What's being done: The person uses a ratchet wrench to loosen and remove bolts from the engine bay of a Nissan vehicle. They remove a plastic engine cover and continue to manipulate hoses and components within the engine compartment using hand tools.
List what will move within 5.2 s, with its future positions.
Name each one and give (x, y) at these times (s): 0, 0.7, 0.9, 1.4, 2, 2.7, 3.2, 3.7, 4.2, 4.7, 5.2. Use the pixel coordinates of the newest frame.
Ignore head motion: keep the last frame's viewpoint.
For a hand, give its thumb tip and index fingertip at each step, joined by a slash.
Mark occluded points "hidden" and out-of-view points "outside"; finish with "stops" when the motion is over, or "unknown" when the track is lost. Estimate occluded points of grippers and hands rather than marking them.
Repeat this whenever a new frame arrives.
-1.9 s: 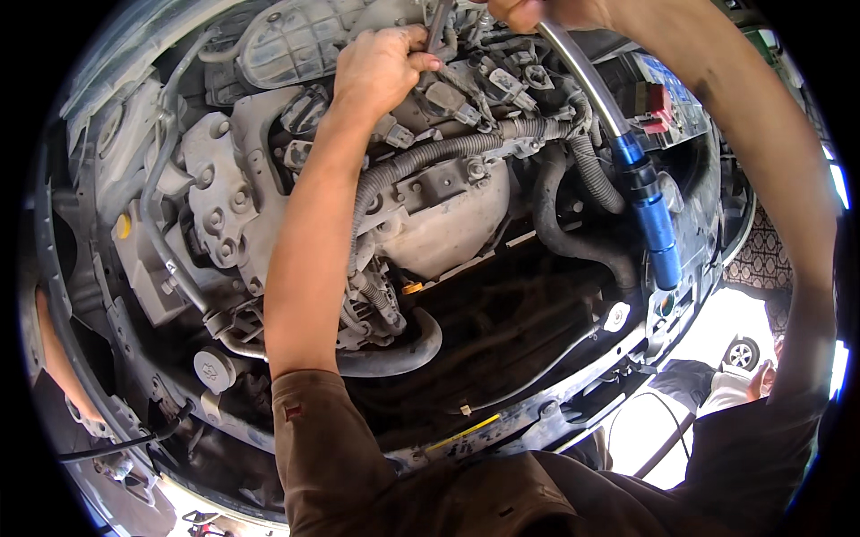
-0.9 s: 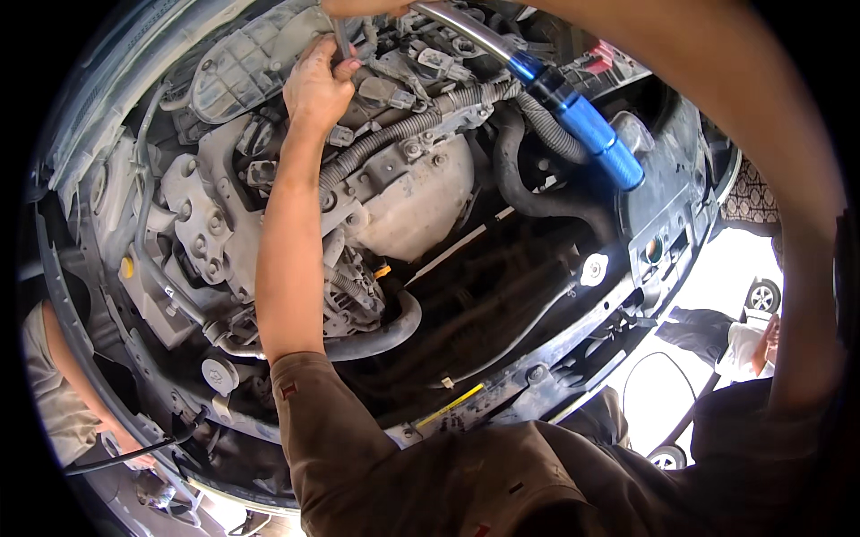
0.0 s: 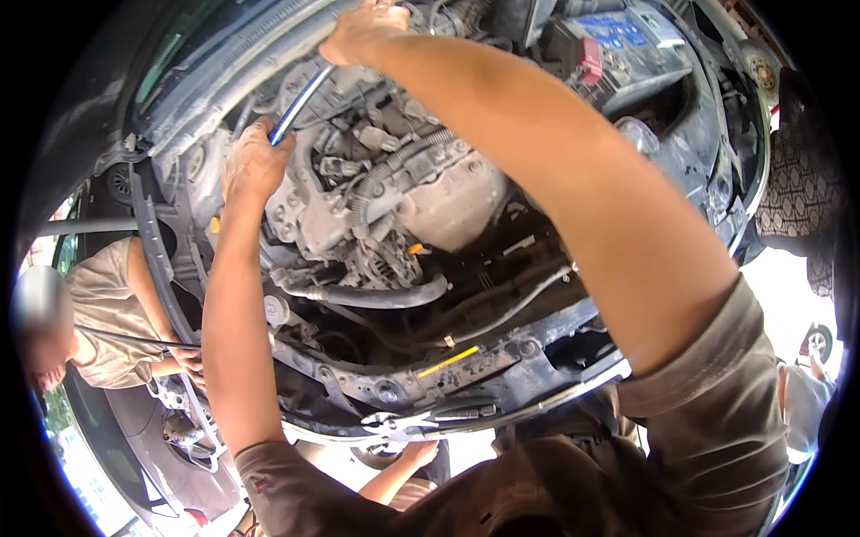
ratchet wrench with blue handle and socket extension: (292, 114) (405, 138) (411, 172) (283, 94) (419, 130) (353, 52) (342, 46) (342, 61) (484, 96) (325, 48) (485, 95)
left hand: (306, 130)/(284, 132) (436, 123)/(439, 139) (440, 140)/(450, 153) (276, 126)/(250, 128) (473, 149)/(454, 152) (327, 86)/(316, 68) (311, 81)/(299, 72) (312, 100)/(292, 114) (551, 123)/(544, 138) (288, 95)/(272, 91) (529, 123)/(519, 130)
right hand: (334, 45)/(353, 34) (292, 83)/(298, 92) (297, 144)/(314, 156) (353, 20)/(344, 34) (315, 53)/(325, 75) outside outside/(415, 4) outside/(403, 13) (350, 36)/(350, 55) outside/(411, 7) outside/(406, 21)

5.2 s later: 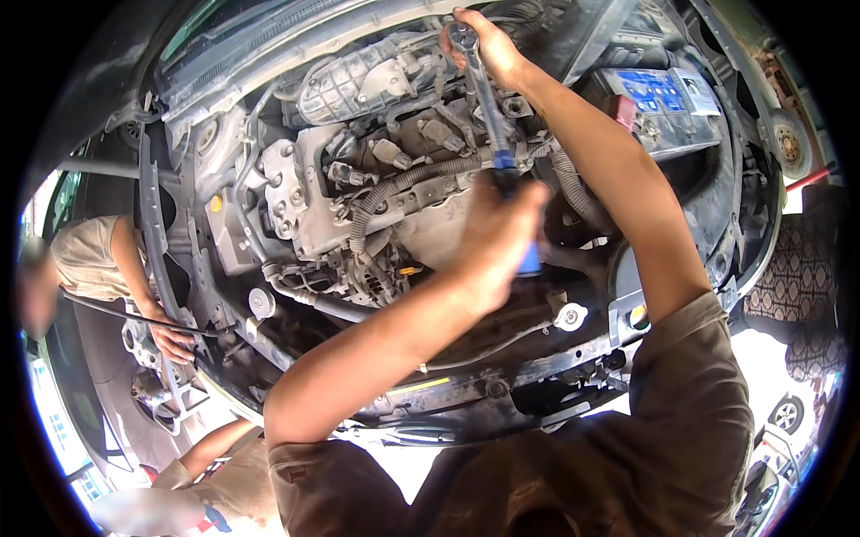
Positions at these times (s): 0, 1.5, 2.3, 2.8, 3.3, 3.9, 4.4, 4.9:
ratchet wrench with blue handle and socket extension: (497, 140) (492, 410) (507, 402) (508, 418) stops
left hand: (535, 185)/(524, 187) (498, 435)/(490, 438) (507, 408)/(492, 401) (321, 411)/(298, 406) (312, 417)/(298, 415) (312, 424)/(304, 421) (312, 425)/(302, 421) (311, 425)/(311, 419)
right hand: (449, 16)/(434, 38) (560, 379)/(562, 366) (592, 392)/(597, 377) (551, 226)/(552, 211) (477, 95)/(498, 87) (482, 97)/(491, 89) (477, 92)/(497, 85) (479, 94)/(487, 89)

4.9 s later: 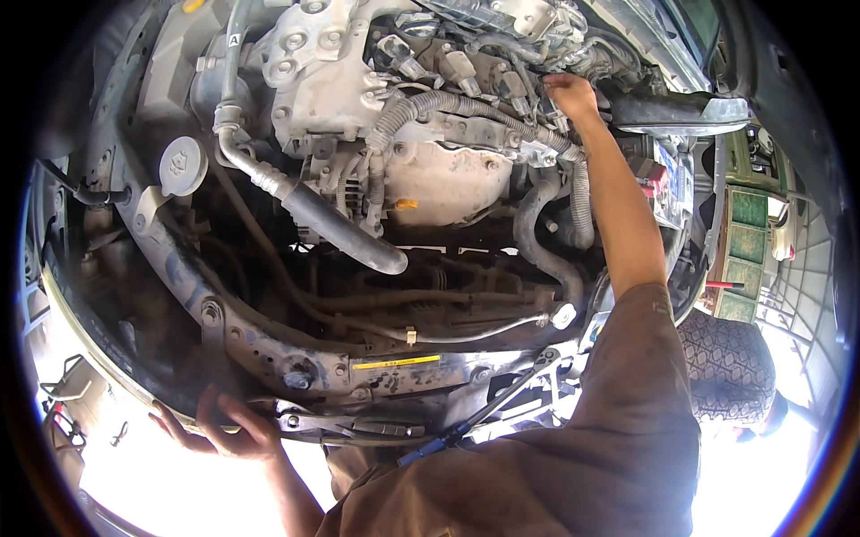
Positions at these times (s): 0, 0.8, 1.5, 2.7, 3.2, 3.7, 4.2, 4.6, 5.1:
left hand: (214, 402)/(210, 390) (213, 404)/(206, 394) (216, 398)/(184, 395) (209, 405)/(210, 394) stops

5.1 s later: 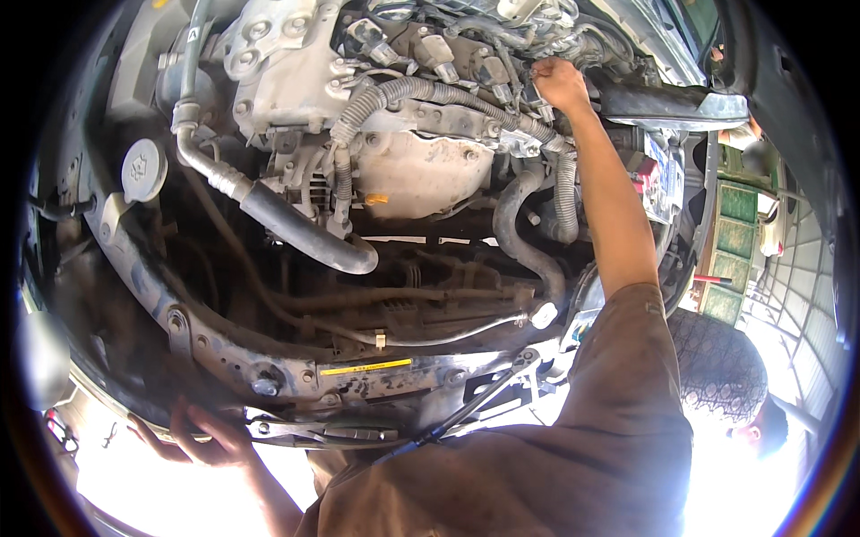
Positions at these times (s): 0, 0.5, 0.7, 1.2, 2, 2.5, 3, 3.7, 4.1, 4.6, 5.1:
left hand: (185, 415)/(181, 404) (206, 351)/(195, 346) (204, 343)/(194, 337) (198, 343)/(187, 339) (189, 370)/(178, 367) (187, 393)/(175, 391) (189, 409)/(179, 405) (189, 416)/(183, 406) unknown
right hand: (531, 72)/(532, 66) (515, 74)/(524, 68) (512, 72)/(527, 69) (516, 62)/(514, 62) (519, 69)/(525, 71) (514, 74)/(522, 66) (522, 78)/(520, 69) (557, 66)/(543, 59) (474, 57)/(488, 62) (471, 54)/(478, 56) (473, 55)/(487, 59)

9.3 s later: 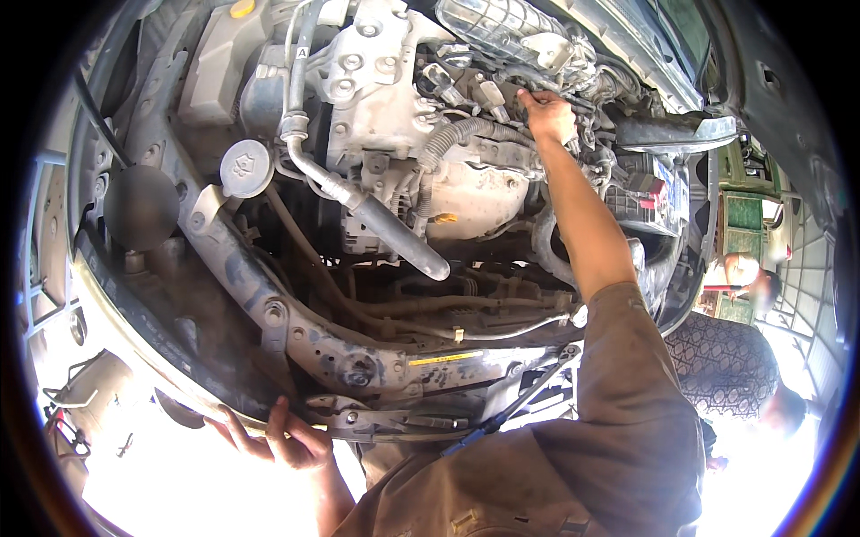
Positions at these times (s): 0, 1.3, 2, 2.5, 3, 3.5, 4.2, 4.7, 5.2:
right hand: (520, 94)/(534, 99) (518, 93)/(536, 94) (525, 97)/(531, 87) (521, 92)/(531, 92) (521, 93)/(538, 99) (516, 92)/(534, 95) (587, 80)/(580, 75) (473, 74)/(484, 78) (478, 79)/(484, 76)

